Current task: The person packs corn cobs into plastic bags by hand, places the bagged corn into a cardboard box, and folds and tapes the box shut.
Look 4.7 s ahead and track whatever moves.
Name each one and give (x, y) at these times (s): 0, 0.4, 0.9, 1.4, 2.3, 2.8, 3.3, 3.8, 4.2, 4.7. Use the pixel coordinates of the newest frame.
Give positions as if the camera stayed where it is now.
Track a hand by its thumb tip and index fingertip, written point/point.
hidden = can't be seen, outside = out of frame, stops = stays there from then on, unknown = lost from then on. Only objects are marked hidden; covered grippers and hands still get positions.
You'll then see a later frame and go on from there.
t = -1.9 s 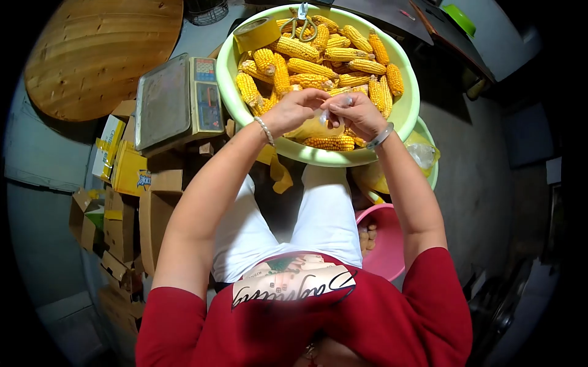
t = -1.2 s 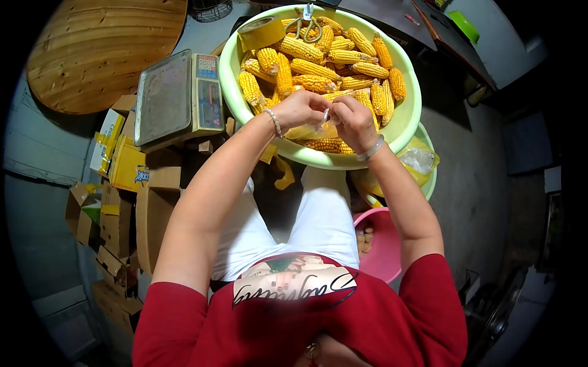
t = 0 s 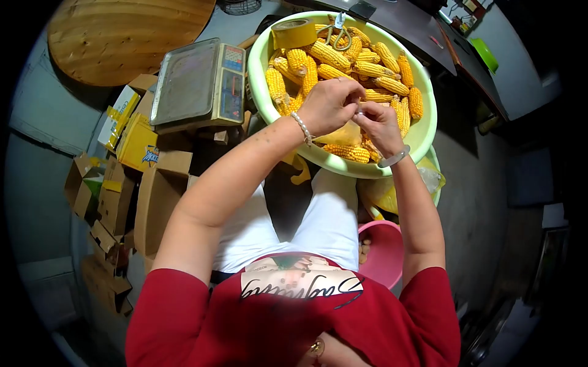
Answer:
knotted clear bag of corn: (340, 134) (347, 136) (286, 100) (119, 204) (175, 219) (178, 220) stops
left hand: (358, 107)/(359, 96) (356, 124)/(352, 118) (292, 58)/(293, 60) (109, 195)/(110, 189) (169, 220)/(168, 218) (183, 225)/(181, 222) (185, 235)/(185, 231) (187, 239)/(186, 239) (187, 234)/(185, 235) (194, 226)/(193, 220)
right hand: (352, 115)/(350, 112) (360, 113)/(354, 110) (378, 125)/(374, 121) (363, 134)/(360, 132) (368, 135)/(366, 135) (370, 137)/(369, 136) (368, 137)/(368, 136) (367, 138)/(367, 137) (365, 141)/(366, 140) (360, 143)/(361, 145)

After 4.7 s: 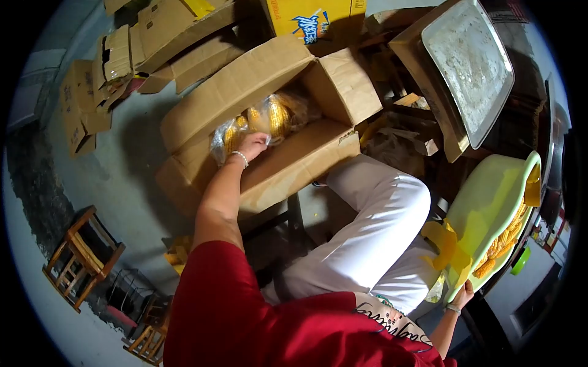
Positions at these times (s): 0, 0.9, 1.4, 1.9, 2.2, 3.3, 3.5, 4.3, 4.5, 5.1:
knotted clear bag of corn: (256, 122) (252, 126) (255, 128) (255, 129) (256, 125) (256, 122) (261, 121) (289, 141) (289, 141) hidden
left hand: (265, 146)/(269, 138) (255, 155)/(254, 133) (251, 162)/(251, 140) (251, 146)/(239, 136) (256, 142)/(250, 141) (260, 142)/(258, 127) (266, 139)/(262, 131) (291, 182)/(294, 162) (288, 179)/(293, 164) (421, 245)/(425, 237)
right hand: (463, 277)/(460, 276) (461, 277)/(459, 276) (461, 279)/(459, 277) (461, 278)/(459, 277) (461, 277)/(459, 276) (460, 278)/(461, 276) (465, 279)/(465, 277) (468, 282)/(468, 279) (477, 278)/(477, 275) (433, 313)/(435, 311)

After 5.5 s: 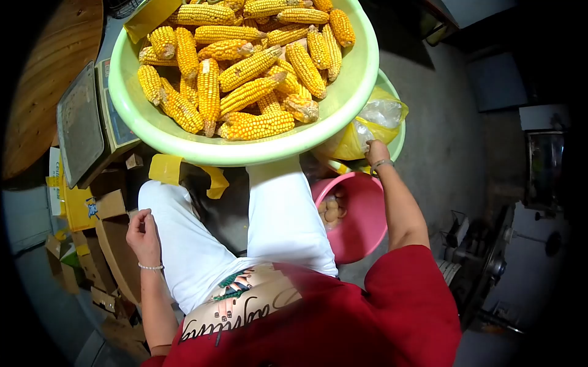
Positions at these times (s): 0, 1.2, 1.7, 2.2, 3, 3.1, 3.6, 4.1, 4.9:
clear plastic bag: hidden (401, 128) (329, 185) (221, 210) (234, 233) (231, 224) (219, 140) (250, 131) (226, 114)
yellow corn cob: (203, 15) (203, 15) (203, 15) (203, 15) (203, 15) (203, 15) (203, 15) (203, 15) (190, 15)
left hand: (148, 216)/(148, 212) (151, 216)/(151, 212) (314, 205)/(303, 154) (143, 203)/(156, 197) (206, 245)/(191, 246) (196, 229)/(184, 219) (141, 182)/(142, 164) (181, 135)/(177, 128) (190, 119)/(189, 115)
right hand: (366, 150)/(367, 143) (427, 106)/(421, 105) (348, 132)/(323, 132) (367, 133)/(348, 117) (258, 177)/(229, 163) (266, 163)/(241, 150) (320, 86)/(314, 80) (315, 71)/(293, 44) (197, 20)/(199, 5)

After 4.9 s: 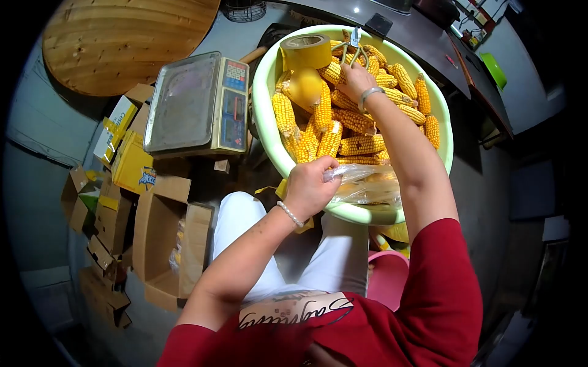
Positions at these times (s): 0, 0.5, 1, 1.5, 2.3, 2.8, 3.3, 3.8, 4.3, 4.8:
clear plastic bag: (366, 184) (370, 180) (369, 170) (359, 169) (368, 166) (384, 177) (381, 197) (382, 139) (204, 101) (178, 89)
yellow corn cob: (335, 74) (369, 92) (400, 131) (355, 169) (359, 174) (371, 179) (370, 165) (368, 147) (208, 115) (180, 98)
left hand: (337, 174)/(335, 169) (339, 171)/(334, 167) (340, 152)/(334, 156) (340, 152)/(335, 156) (344, 152)/(341, 155) (364, 164)/(359, 163) (390, 188)/(394, 182) (387, 102)/(389, 109) (175, 40)/(188, 40) (163, 57)/(166, 55)
right hand: (343, 85)/(347, 71) (383, 106)/(388, 101) (408, 162)/(397, 121) (373, 188)/(361, 159) (409, 172)/(405, 167) (420, 171)/(419, 161) (402, 187)/(399, 179) (417, 184)/(414, 180) (410, 185)/(407, 182) (409, 186)/(407, 182)

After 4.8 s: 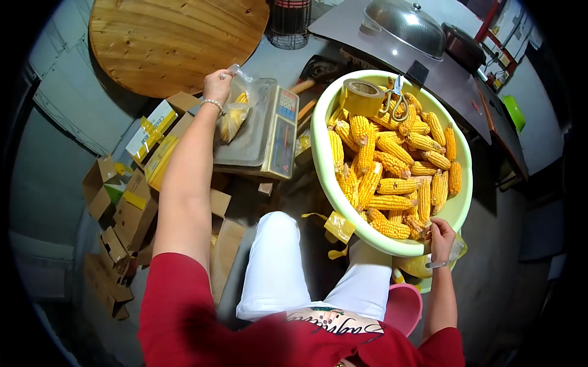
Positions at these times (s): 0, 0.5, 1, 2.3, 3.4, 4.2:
left hand: (229, 75)/(232, 74) (239, 89)/(225, 78) (238, 148)/(229, 137) (284, 255)/(287, 251) (279, 250)/(280, 246) (223, 198)/(218, 192)

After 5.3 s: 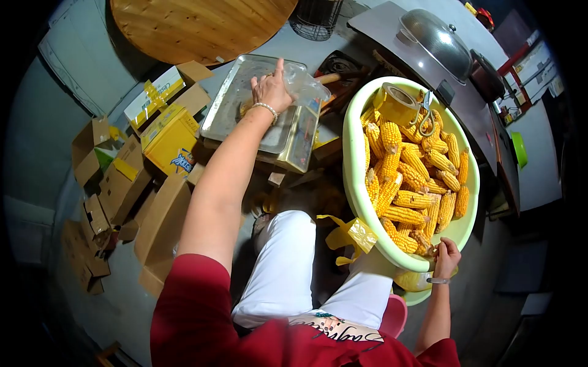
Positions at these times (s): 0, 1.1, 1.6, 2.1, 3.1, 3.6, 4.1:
clear plastic bag: (287, 90) (439, 184) (425, 238) (419, 234) (420, 234) (421, 239) (426, 240)
yellow corn cob: (257, 106) (420, 195) (413, 236) (411, 234) (413, 237) (412, 238) (417, 243)
left hand: (295, 94)/(281, 64) (454, 173)/(457, 165) (429, 234)/(439, 225) (434, 210)/(435, 214) (438, 218)/(436, 215) (452, 232)/(457, 226) (438, 245)/(448, 223)
right hand: (442, 242)/(441, 239) (440, 244)/(441, 237) (431, 252)/(437, 229) (437, 240)/(433, 228) (441, 237)/(434, 232) (433, 246)/(434, 239) (462, 216)/(442, 221)

